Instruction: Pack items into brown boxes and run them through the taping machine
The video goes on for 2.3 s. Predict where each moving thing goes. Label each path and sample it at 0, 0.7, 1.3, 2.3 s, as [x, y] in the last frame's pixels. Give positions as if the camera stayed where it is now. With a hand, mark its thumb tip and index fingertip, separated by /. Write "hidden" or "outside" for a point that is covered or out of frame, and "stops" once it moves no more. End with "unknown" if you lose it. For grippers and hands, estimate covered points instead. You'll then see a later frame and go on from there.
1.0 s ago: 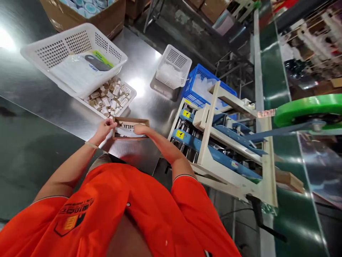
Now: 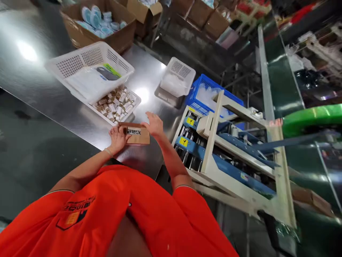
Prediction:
small brown cardboard box: [135, 134] [156, 127] [203, 127] hidden
large white perforated basket of packets: [91, 72] [91, 72] [91, 72] [98, 78]
left hand: [131, 135]/[124, 129] [154, 136]/[149, 119] [197, 139]/[201, 122] [86, 94]/[87, 94]
right hand: [140, 126]/[143, 120] [159, 146]/[164, 144] [159, 152]/[160, 150] [141, 141]/[144, 135]

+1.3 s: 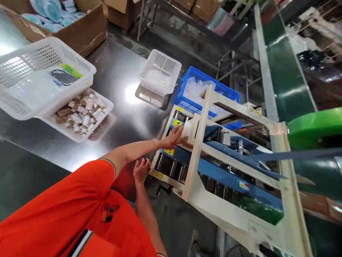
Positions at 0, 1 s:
large white perforated basket of packets: [43, 77] [52, 83]
left hand: [180, 148]/[184, 127] [21, 107]/[30, 106]
right hand: [140, 163]/[142, 160] [115, 154]/[120, 146]

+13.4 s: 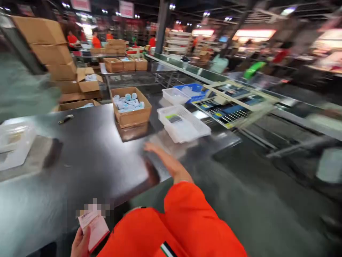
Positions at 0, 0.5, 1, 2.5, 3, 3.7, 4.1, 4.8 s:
stack of white shipping labels: [93, 226] [93, 210] [92, 196] [123, 189] [126, 184] [115, 168] [104, 168] [24, 194]
stack of white shipping labels: [97, 233] [90, 220] [84, 208] [153, 209] [147, 190] [137, 172] [122, 170] [26, 194]

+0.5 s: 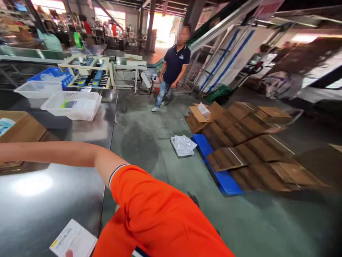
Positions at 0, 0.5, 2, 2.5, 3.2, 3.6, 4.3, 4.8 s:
stack of white shipping labels: [96, 215] [82, 214] [98, 177] [96, 174] [72, 179] [62, 194] outside outside
stack of white shipping labels: [102, 217] [87, 225] [123, 157] [111, 156] [93, 158] [80, 172] outside outside

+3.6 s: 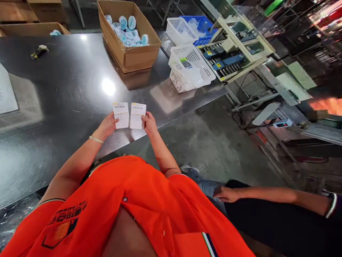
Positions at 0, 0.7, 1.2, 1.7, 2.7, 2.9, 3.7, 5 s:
stack of white shipping labels: [121, 115] [43, 141] [14, 141] [14, 141] [14, 141] [14, 141] [14, 141] [28, 139]
stack of white shipping labels: [138, 116] [47, 141] [14, 140] [14, 140] [14, 140] [14, 140] [14, 140] [49, 134]
left hand: [121, 119]/[120, 112] [51, 141]/[43, 140] outside unknown
right hand: [139, 115]/[143, 113] [87, 129]/[93, 128] [93, 115]/[95, 114] [99, 115]/[101, 115] unknown

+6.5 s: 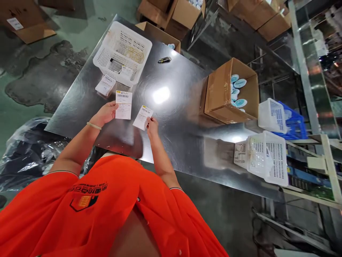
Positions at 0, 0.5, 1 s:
stack of white shipping labels: [123, 105] [120, 103] [103, 121]
stack of white shipping labels: [143, 118] [120, 115] [120, 115]
left hand: [120, 105]/[124, 103] [120, 110]/[121, 106] [107, 121]/[106, 118]
right hand: [145, 114]/[148, 119] [122, 108]/[126, 106] [137, 44]/[136, 49]

